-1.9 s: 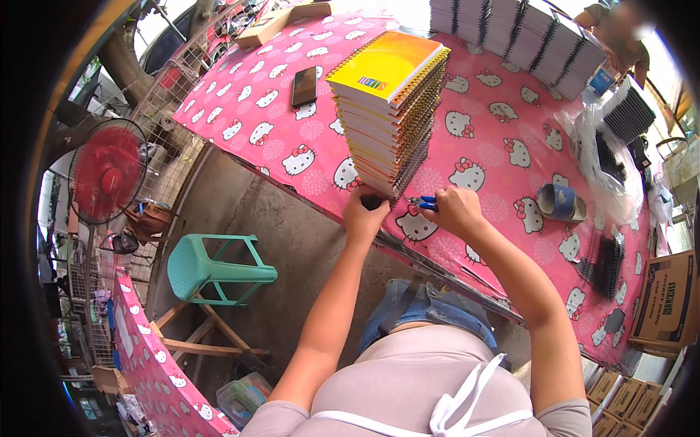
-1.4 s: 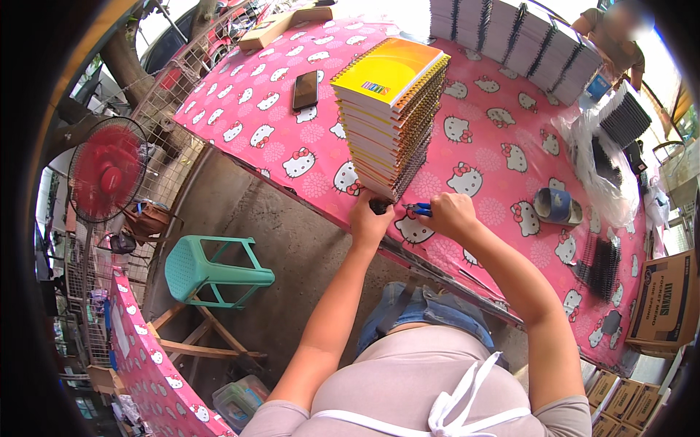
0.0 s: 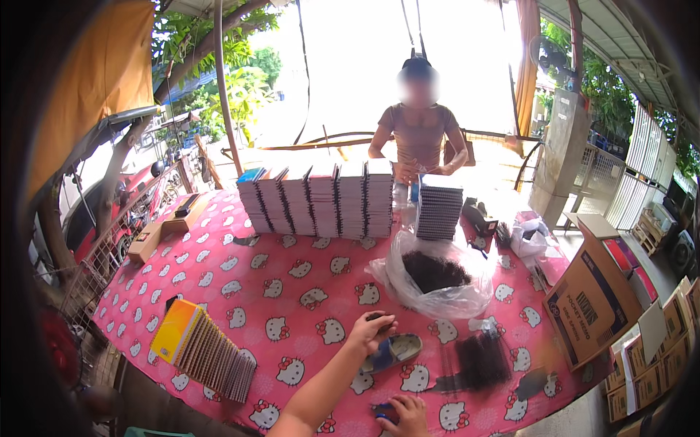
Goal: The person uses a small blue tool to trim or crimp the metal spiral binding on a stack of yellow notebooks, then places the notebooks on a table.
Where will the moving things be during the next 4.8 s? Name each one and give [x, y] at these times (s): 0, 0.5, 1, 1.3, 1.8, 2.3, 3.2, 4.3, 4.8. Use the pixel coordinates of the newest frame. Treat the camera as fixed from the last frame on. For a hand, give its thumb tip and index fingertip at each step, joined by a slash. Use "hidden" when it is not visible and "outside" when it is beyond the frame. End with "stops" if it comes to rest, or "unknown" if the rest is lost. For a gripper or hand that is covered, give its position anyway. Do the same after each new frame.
small blue-handled cutting pliers: [384, 412] [382, 414] [380, 416] [380, 410] [261, 428] [249, 425] [218, 371] [222, 373] [224, 376]
left hand: [392, 317]/[383, 310] [427, 310]/[429, 282] [389, 362]/[386, 338] [334, 427]/[332, 410] outside outside [210, 329]/[216, 304] [203, 344]/[211, 305] [206, 350]/[215, 306]
right hand: [379, 418]/[391, 398] [372, 424]/[379, 405] [376, 425]/[384, 403] [381, 413]/[383, 396] outside/[255, 425] outside/[237, 427] [222, 382]/[209, 357] [224, 385]/[217, 359] [224, 387]/[221, 366]

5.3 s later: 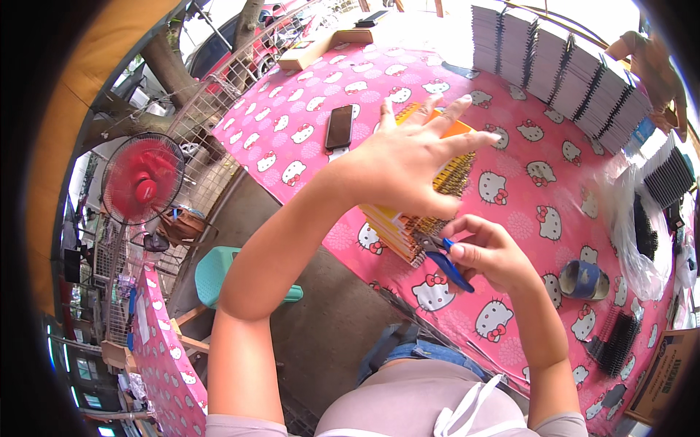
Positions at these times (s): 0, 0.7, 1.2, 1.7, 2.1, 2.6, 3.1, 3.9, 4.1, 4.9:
small blue-handled cutting pliers: [444, 256] [460, 250] [448, 260] [453, 252] [447, 261] [446, 261] [446, 254] [439, 254] [447, 259] [444, 259]
left hand: [451, 196]/[486, 127] [464, 221]/[439, 212] [457, 224]/[428, 214] [457, 227]/[426, 213] [456, 226]/[425, 214] [442, 225]/[416, 214] [403, 229]/[417, 223] [404, 232]/[408, 228] [407, 233]/[410, 226] [400, 246]/[406, 233]
right hand: [451, 251]/[449, 235] [453, 265]/[469, 228] [449, 252]/[449, 246] [446, 265]/[460, 230] [443, 257]/[441, 250] [442, 257]/[443, 257] [441, 266]/[457, 234] [437, 260]/[442, 258] [436, 267]/[448, 246] [436, 272]/[449, 241]

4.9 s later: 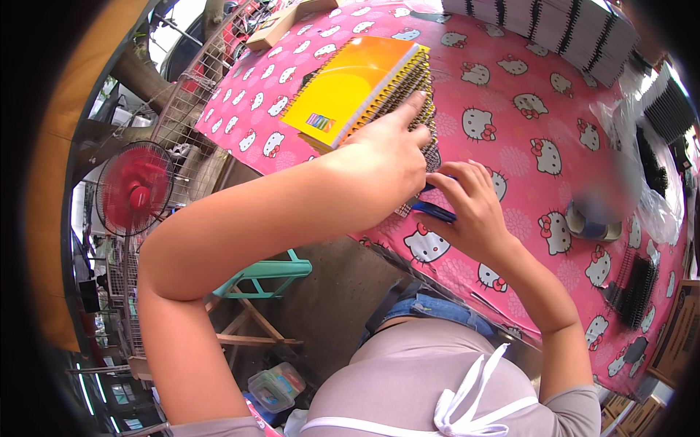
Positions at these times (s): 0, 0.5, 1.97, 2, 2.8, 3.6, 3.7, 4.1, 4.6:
small blue-handled cutting pliers: [428, 200] [433, 201] [428, 215] [424, 206] [430, 209] [425, 213] [427, 226] [427, 210] [424, 214]
left hand: [373, 191]/[380, 177] [376, 186]/[388, 173] [385, 187]/[401, 174] [386, 187]/[404, 175] [386, 195]/[406, 174] [387, 197]/[401, 182] [391, 200]/[406, 184] [392, 196]/[400, 182] [393, 197]/[398, 186]
right hand: [421, 217]/[429, 179] [426, 216]/[433, 183] [421, 221]/[429, 207] [421, 223]/[430, 205] [427, 219]/[434, 191] [414, 222]/[426, 213] [415, 219]/[425, 222] [421, 218]/[431, 202] [424, 226]/[433, 203]

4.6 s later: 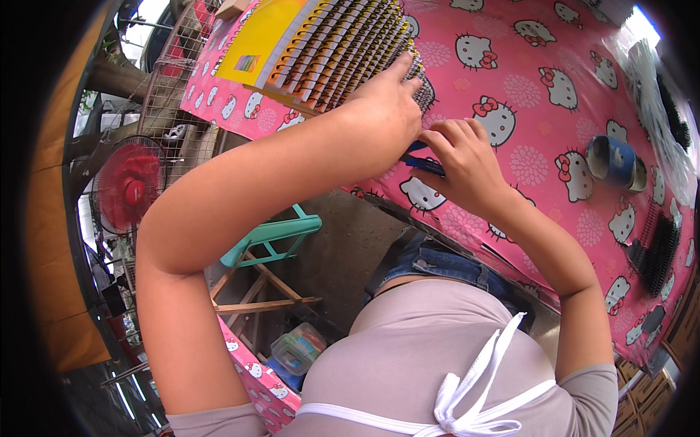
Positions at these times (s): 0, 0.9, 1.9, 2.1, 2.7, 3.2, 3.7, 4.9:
small blue-handled cutting pliers: [418, 156] [420, 154] [424, 154] [425, 154] [422, 157] [427, 156] [424, 157] [444, 143]
left hand: [377, 140]/[384, 126] [378, 145]/[386, 129] [387, 146]/[389, 132] [386, 148]/[395, 132] [392, 151]/[396, 134] [396, 153]/[399, 135] [397, 158]/[406, 139] [377, 280]/[373, 246]
right hand: [420, 170]/[428, 142] [420, 168]/[432, 156] [426, 168]/[432, 138] [422, 165]/[434, 149] [422, 170]/[433, 148] [431, 170]/[438, 145] [426, 170]/[439, 150] [439, 165]/[443, 139]

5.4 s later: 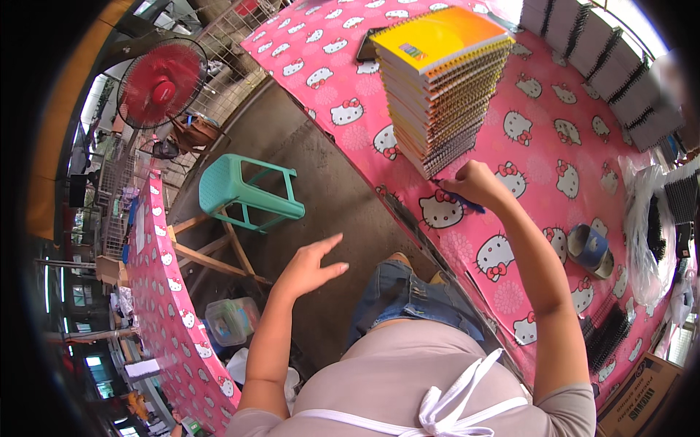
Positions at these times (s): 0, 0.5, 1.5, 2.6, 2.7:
stack of yellow spiral notebooks: [441, 90] [456, 97] [579, 84] [588, 70] [588, 66]
small blue-handled cutting pliers: [458, 193] [499, 244] [487, 266] stops
left hand: [346, 265]/[340, 237] [403, 160]/[409, 130] [542, 129]/[542, 101] [570, 121]/[548, 90] [569, 121]/[549, 91]
right hand: [443, 188]/[456, 191] [483, 244]/[508, 224] [516, 285]/[527, 291] stops

